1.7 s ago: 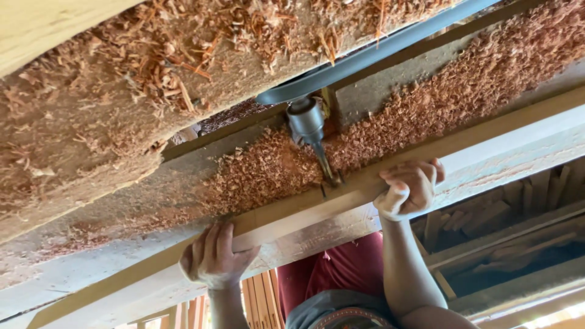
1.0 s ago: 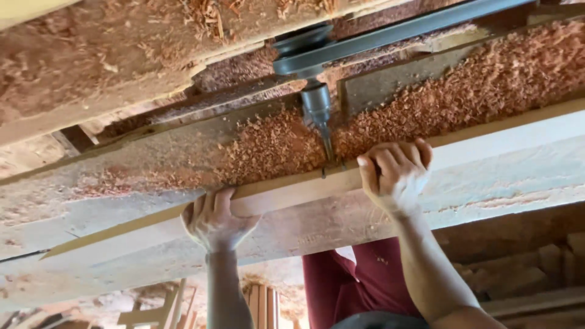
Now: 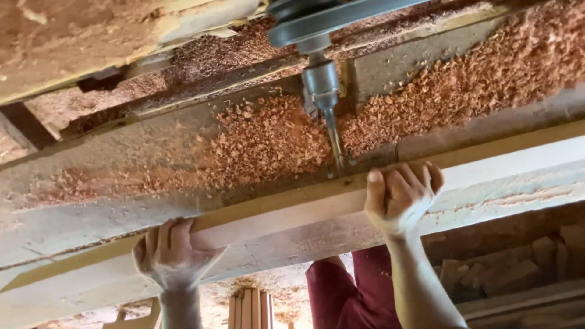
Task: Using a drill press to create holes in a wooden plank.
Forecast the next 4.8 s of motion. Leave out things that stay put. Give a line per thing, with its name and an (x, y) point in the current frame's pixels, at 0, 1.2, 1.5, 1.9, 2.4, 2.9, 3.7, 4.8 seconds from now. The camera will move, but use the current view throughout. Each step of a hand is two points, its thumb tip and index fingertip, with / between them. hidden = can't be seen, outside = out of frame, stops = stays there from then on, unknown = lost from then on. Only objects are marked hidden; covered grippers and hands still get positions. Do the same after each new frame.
long wooden plank: (306, 206) (313, 199) (312, 197) (312, 195) (314, 194) (311, 192) (310, 194) (314, 199)
left hand: (229, 236)/(193, 223) (221, 224)/(192, 219) (224, 225)/(192, 219) (220, 225)/(193, 218) (223, 224)/(192, 220) (218, 218)/(190, 217) (216, 211)/(188, 212) (224, 225)/(196, 212)
right hand: (377, 172)/(376, 189) (380, 159)/(390, 188) (379, 154)/(387, 184) (379, 152)/(388, 184) (381, 156)/(373, 168) (382, 155)/(373, 163) (368, 159)/(373, 166) (425, 158)/(430, 169)

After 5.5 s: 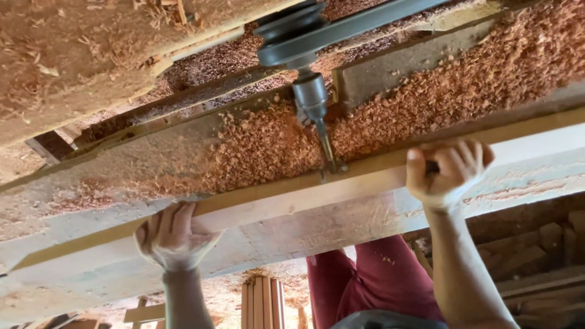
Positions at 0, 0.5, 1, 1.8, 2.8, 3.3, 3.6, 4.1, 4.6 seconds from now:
long wooden plank: (309, 194) (307, 189) (313, 192) (310, 190) (305, 198) (314, 206) (309, 206) (305, 205) (303, 201)
left hand: (222, 230)/(193, 205) (214, 218)/(190, 198) (223, 210)/(191, 206) (223, 215)/(192, 210) (217, 224)/(193, 223) (236, 237)/(210, 224) (238, 228)/(217, 225) (236, 244)/(212, 220) (229, 232)/(209, 218)
right hand: (416, 150)/(423, 164) (413, 151)/(422, 163) (412, 147)/(423, 155) (410, 143)/(422, 152) (413, 144)/(420, 154) (411, 163)/(424, 179) (334, 204)/(342, 194) (371, 178)/(380, 194) (406, 179)/(379, 182)

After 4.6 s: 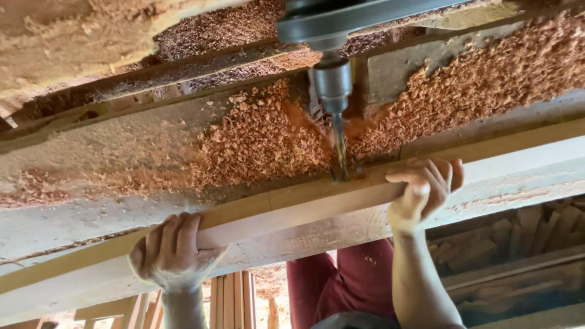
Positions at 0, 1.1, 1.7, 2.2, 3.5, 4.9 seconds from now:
long wooden plank: (309, 202) (312, 196) (313, 194) (309, 193) (315, 198) (327, 198)
left hand: (222, 236)/(196, 217) (226, 233)/(191, 214) (212, 209)/(188, 204) (280, 194)/(274, 184) (284, 227)/(249, 200) (294, 226)/(255, 199)
right hand: (428, 183)/(389, 183) (424, 160)/(393, 175) (433, 157)/(400, 170) (397, 164)/(410, 154) (398, 171)/(399, 166) (407, 169)/(408, 168)

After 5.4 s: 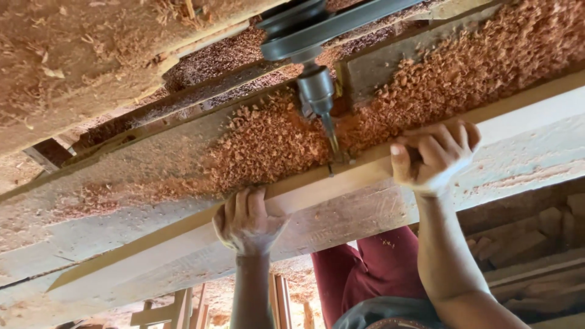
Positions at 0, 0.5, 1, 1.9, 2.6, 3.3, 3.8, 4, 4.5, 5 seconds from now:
long wooden plank: (324, 184) (321, 178) (320, 178) (329, 181) (318, 176) (305, 187) (314, 180) (317, 177) stops
left hand: (293, 210)/(262, 193) (284, 200)/(259, 184) (277, 191)/(253, 178) (292, 217)/(262, 203) (260, 183)/(263, 179) (247, 197)/(251, 193) (266, 192)/(255, 189) (264, 187)/(254, 185) (266, 186)/(257, 188) (268, 188)/(252, 184)
right hand: (395, 144)/(402, 145) (392, 147)/(404, 152) (395, 146)/(405, 153) (385, 134)/(396, 143) (387, 141)/(397, 144) (381, 140)/(397, 148) (379, 146)/(393, 153) (379, 145)/(394, 155) (381, 145)/(395, 156) (386, 141)/(397, 153)

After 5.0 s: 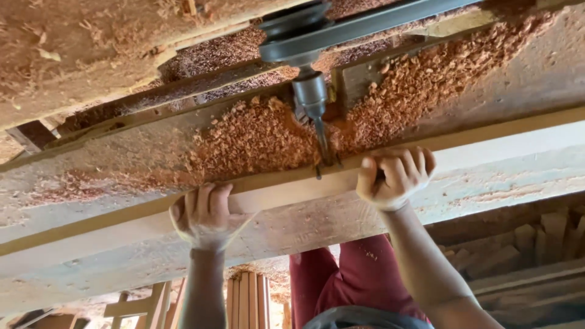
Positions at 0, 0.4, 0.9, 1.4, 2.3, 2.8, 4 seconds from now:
long wooden plank: (297, 187) (294, 191) (277, 199) (287, 217) (283, 210) (287, 205) (289, 200)
left hand: (244, 195)/(228, 190) (245, 196)/(234, 192) (210, 209)/(197, 202) (210, 244)/(186, 237) (206, 248)/(182, 228) (203, 230)/(182, 226) (204, 227)/(180, 226)
right hand: (364, 158)/(374, 171) (366, 165)/(379, 175) (366, 169)/(380, 175) (288, 227)/(289, 219) (345, 186)/(349, 192) (373, 194)/(353, 183) (372, 163)/(354, 180)

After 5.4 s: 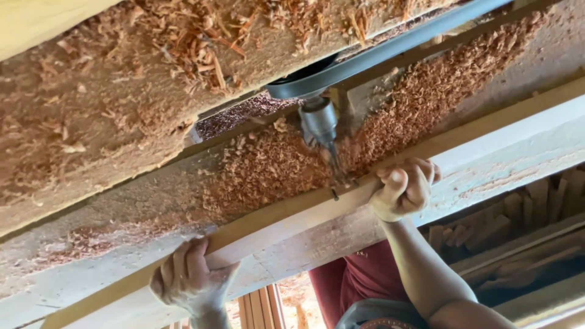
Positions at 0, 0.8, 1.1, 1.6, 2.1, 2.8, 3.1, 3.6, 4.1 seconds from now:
long wooden plank: (315, 209) (329, 212) (315, 210) (325, 214) (327, 215) (318, 228) (313, 228) (314, 225) (314, 220)
left hand: (228, 238)/(206, 243) (259, 261)/(232, 269) (207, 233)/(189, 232) (241, 255)/(207, 258) (259, 267)/(229, 274) (248, 256)/(221, 258) (238, 257)/(221, 260) (240, 254)/(225, 255) (237, 246)/(224, 245)
right hand: (402, 173)/(380, 180) (368, 171)/(370, 175) (377, 182)/(384, 181) (391, 186)/(387, 181) (378, 183)/(376, 179) (339, 226)/(336, 222) (441, 172)/(440, 180) (369, 211)/(359, 201) (380, 203)/(366, 194)

